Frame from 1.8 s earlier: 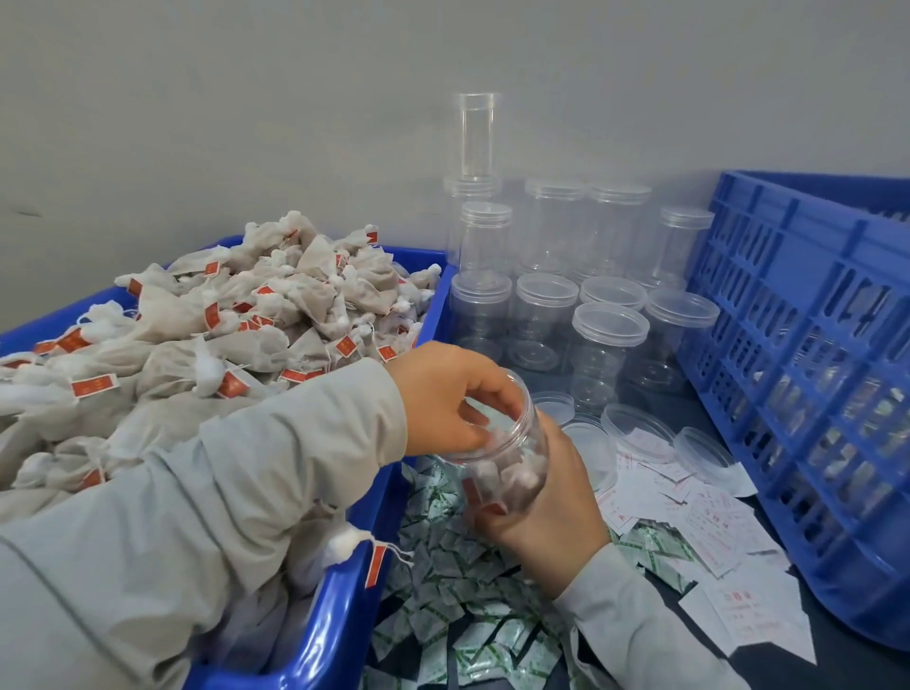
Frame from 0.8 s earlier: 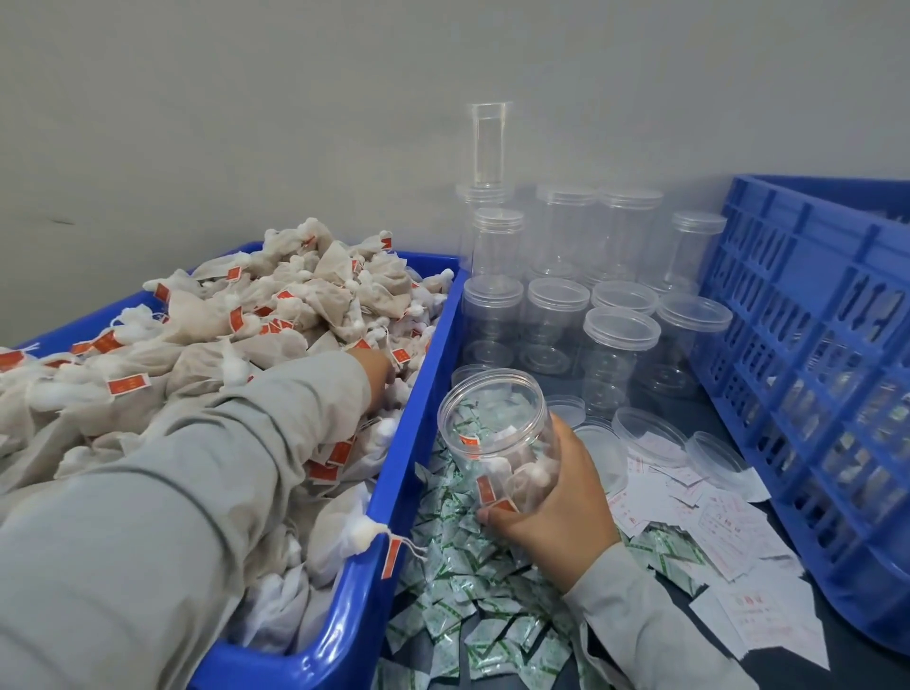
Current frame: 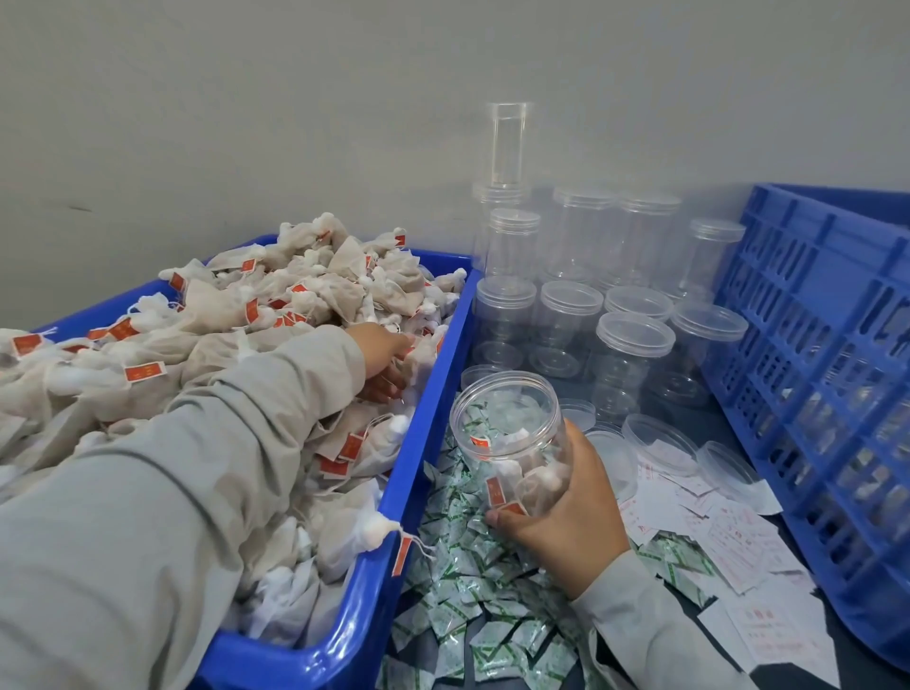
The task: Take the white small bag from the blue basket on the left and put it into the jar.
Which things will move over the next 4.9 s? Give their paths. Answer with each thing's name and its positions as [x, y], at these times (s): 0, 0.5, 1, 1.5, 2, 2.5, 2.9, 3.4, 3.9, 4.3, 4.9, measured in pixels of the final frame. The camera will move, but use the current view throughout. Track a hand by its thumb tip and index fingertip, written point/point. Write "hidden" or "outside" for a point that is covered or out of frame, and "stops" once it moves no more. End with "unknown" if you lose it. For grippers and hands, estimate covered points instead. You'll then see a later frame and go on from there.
clear plastic jar: [513, 445] [510, 445] [512, 444] [515, 449] [513, 449] [511, 448] [510, 448] [508, 451] [512, 448] [513, 451] [541, 433]
small white bag with red tag: hidden [426, 361] [435, 311] [515, 408] [532, 434] [532, 432] [531, 431] [529, 433] [535, 429] [534, 431] [559, 418]
small white bag with red tag: hidden hidden hidden hidden hidden hidden hidden hidden [472, 338] [489, 419] [512, 411]
left hand: [410, 341]/[406, 365] [424, 382]/[419, 357] [419, 281]/[422, 295] [524, 392]/[527, 386] [447, 310]/[471, 294] [368, 381]/[390, 337] [367, 356]/[376, 332] [337, 334]/[327, 307] [459, 311]/[460, 312] [484, 400]/[509, 404] [545, 471]/[548, 340]
right hand: [477, 525]/[533, 416] [473, 522]/[527, 416] [475, 520]/[525, 420] [481, 511]/[529, 412] [477, 523]/[526, 422] [476, 526]/[527, 422] [475, 528]/[528, 422] [476, 528]/[530, 418] [478, 523]/[527, 420] [474, 525]/[525, 421] [492, 502]/[534, 414]

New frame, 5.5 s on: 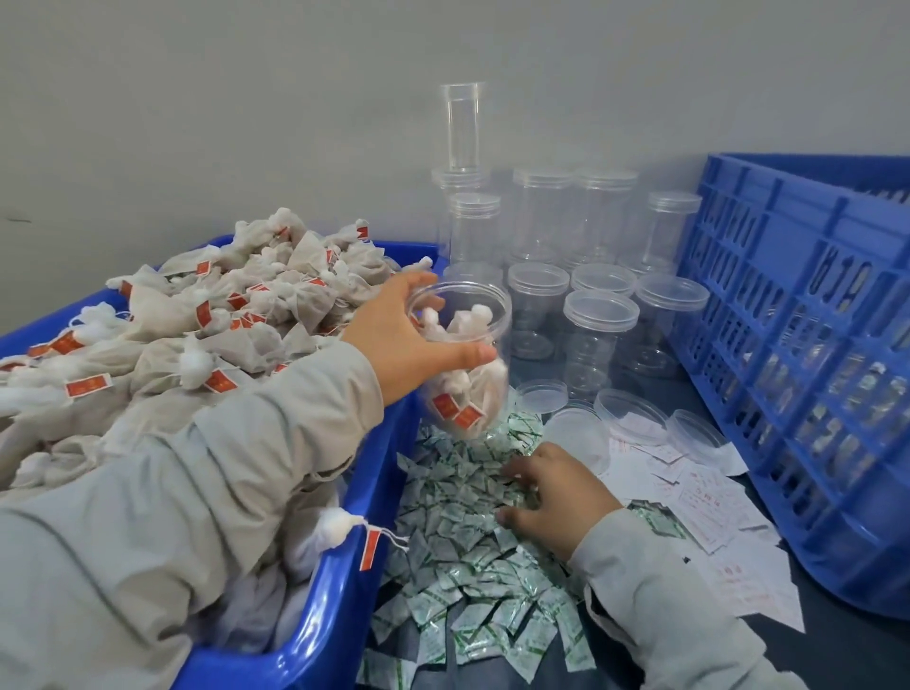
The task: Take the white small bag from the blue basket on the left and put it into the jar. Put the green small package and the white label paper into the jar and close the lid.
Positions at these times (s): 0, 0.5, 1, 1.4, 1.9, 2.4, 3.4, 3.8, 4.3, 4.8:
clear plastic jar: [461, 359] [481, 396] [480, 401] [494, 416] [496, 419] [494, 425] [494, 424] [488, 426] [496, 424] [523, 444]
small white bag with red tag: [473, 326] [497, 373] [496, 379] [510, 409] [513, 408] [513, 409] [514, 411] hidden hidden hidden
small white bag with red tag: [434, 329] [459, 368] [459, 373] [480, 400] [478, 397] [477, 397] [479, 399] hidden hidden hidden
small green packet: hidden hidden [546, 452] [546, 404] hidden hidden hidden hidden hidden hidden
white label paper: hidden hidden hidden hidden hidden [618, 482] [601, 388] [498, 408] [507, 402] [533, 401]
left hand: [497, 355]/[444, 272] [518, 407]/[478, 308] [519, 420]/[481, 313] [523, 467]/[507, 344] [520, 466]/[504, 344] [523, 463]/[504, 342] [521, 466]/[507, 345] [519, 465]/[509, 346] [526, 450]/[506, 336] [523, 459]/[523, 315]
right hand: [487, 507]/[489, 463] [497, 497]/[499, 463] [544, 438]/[530, 442] [573, 395]/[563, 382] [601, 386]/[589, 374] [588, 495]/[616, 462] [609, 382]/[629, 359] [511, 393]/[501, 401] [566, 400]/[548, 358] [540, 455]/[543, 428]

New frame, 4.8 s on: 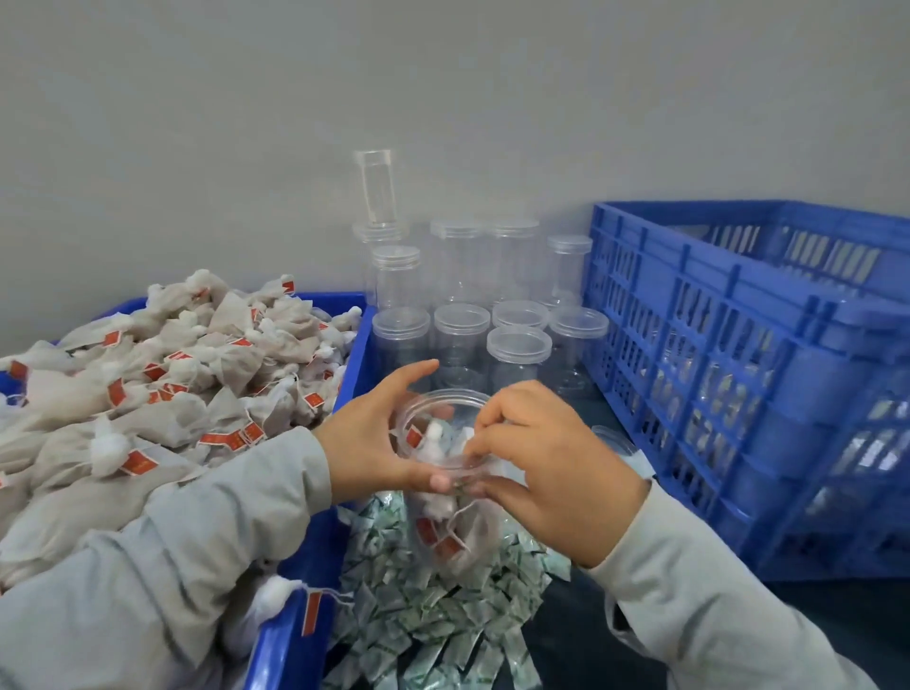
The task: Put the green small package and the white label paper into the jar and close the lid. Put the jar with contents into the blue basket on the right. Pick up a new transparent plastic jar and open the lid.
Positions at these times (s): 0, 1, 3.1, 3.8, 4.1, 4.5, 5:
clear plastic jar: [452, 484] [837, 165] hidden hidden hidden hidden hidden
clear plastic jar: [517, 381] [517, 381] [517, 381] [517, 378] [509, 337] [447, 395] [472, 457]
clear plastic jar lid: [519, 344] [519, 344] [519, 344] [517, 343] [522, 304] [441, 372] [444, 450]
right hand: [469, 492]/[468, 466] [851, 132]/[848, 117] [498, 324]/[511, 311] [488, 358]/[533, 329] [494, 323]/[555, 274] [415, 428]/[473, 291] [440, 538]/[466, 377]

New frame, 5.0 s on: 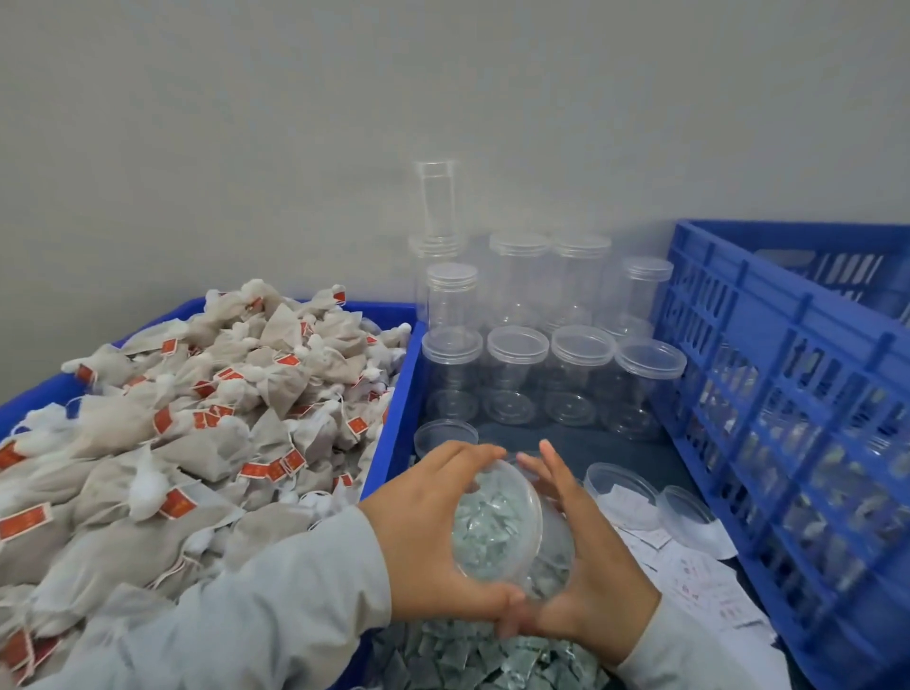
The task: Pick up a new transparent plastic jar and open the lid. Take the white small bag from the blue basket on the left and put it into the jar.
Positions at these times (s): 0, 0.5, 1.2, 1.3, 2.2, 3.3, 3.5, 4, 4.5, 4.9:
clear plastic jar: [529, 541] [542, 528] [546, 536] [547, 536] [555, 529] [612, 495] [561, 567] [506, 569] [559, 503] [570, 501]
clear plastic jar lid: [496, 522] [509, 510] [506, 528] [506, 528] [510, 518] [482, 472] [459, 459] [522, 453] [563, 470] [563, 470]
left hand: [527, 605]/[517, 439] [549, 601]/[531, 425] [521, 591]/[563, 475] [536, 602]/[554, 460] [537, 591]/[535, 439] [491, 451]/[490, 455] [482, 442]/[474, 440] [455, 447]/[463, 429] [445, 432]/[451, 413] [349, 357]/[359, 343]
right hand: [487, 638]/[526, 436] [496, 572]/[549, 467] [516, 560]/[558, 469] [520, 558]/[560, 468] [526, 551]/[571, 464] [560, 551]/[618, 443] [533, 630]/[548, 470] [483, 664]/[513, 500] [519, 559]/[580, 459] [520, 565]/[582, 459]

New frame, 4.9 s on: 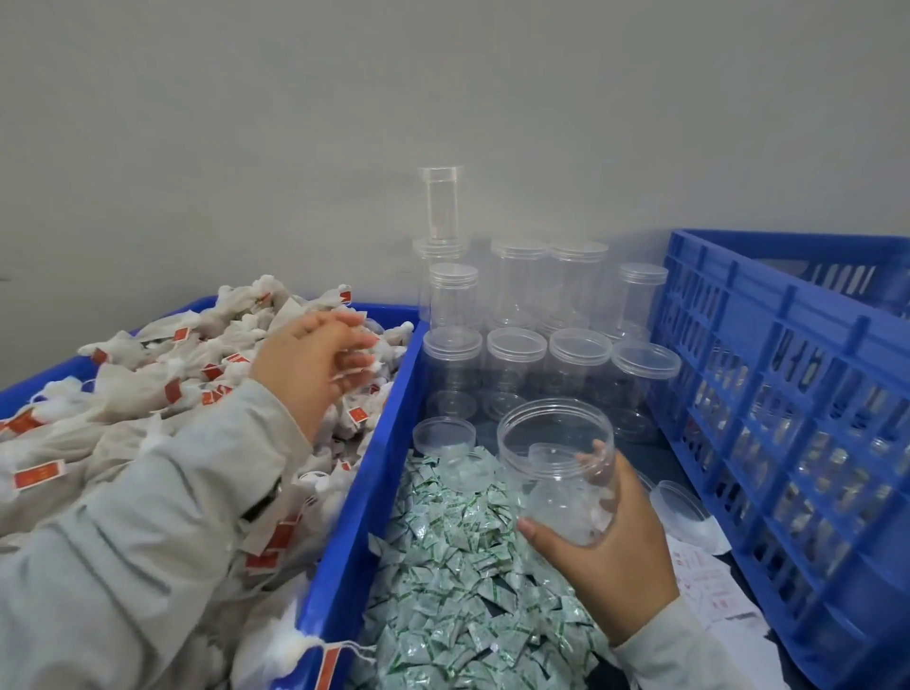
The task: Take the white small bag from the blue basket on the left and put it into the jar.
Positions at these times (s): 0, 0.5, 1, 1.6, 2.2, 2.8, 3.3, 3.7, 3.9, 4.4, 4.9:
clear plastic jar: [559, 477] [469, 502] [461, 521] [472, 515] [465, 519] [462, 522] stops
small white bag with red tag: hidden hidden hidden [441, 430] [483, 555] [480, 562] [480, 563] [482, 562] [482, 562] [482, 560] [491, 561]
small white bag with red tag: hidden hidden hidden hidden hidden hidden hidden [328, 417] [332, 415] [427, 421] [440, 528]
left hand: [351, 337]/[361, 321] [321, 419]/[331, 387] [338, 437]/[339, 415] [429, 429]/[448, 410] [445, 466]/[432, 477] [321, 456]/[335, 434] [326, 454]/[317, 441] [322, 400]/[326, 397] [329, 396]/[329, 393] [426, 401]/[426, 401] [466, 483]/[472, 469]
right hand: [509, 536]/[573, 441] [409, 587]/[501, 462] [404, 613]/[482, 475] [422, 587]/[486, 472] [410, 590]/[484, 468] [412, 609]/[495, 474] [410, 610]/[491, 476] [406, 606]/[485, 473] [413, 607]/[492, 475] [410, 607]/[485, 472] [415, 606]/[481, 477]

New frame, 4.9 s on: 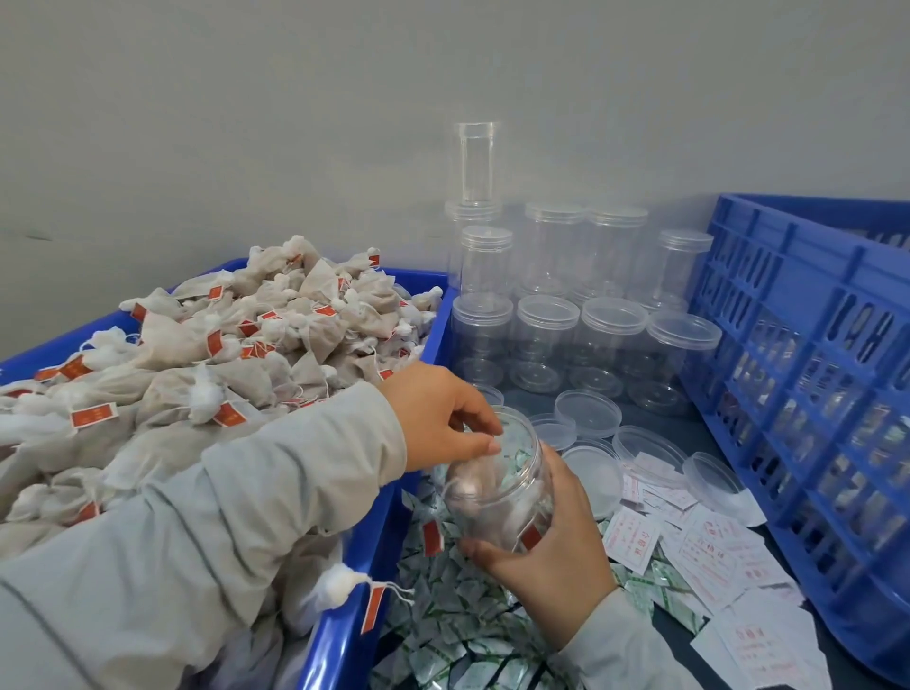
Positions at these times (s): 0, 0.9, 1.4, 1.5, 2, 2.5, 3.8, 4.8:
small white bag with red tag: [476, 484] [485, 509] [484, 509] [483, 508] [482, 510] [484, 519] stops
small white bag with red tag: hidden hidden [336, 364] [340, 360] [445, 345] [514, 503] [522, 507] [525, 511]
small white bag with red tag: hidden hidden hidden hidden hidden hidden [338, 356] [496, 458]
left hand: [504, 440]/[509, 428] [316, 405]/[318, 392] [345, 364]/[327, 359] [349, 351]/[335, 344] [441, 343]/[450, 343] [488, 432]/[506, 420] [335, 346]/[314, 345] [479, 438]/[499, 436]

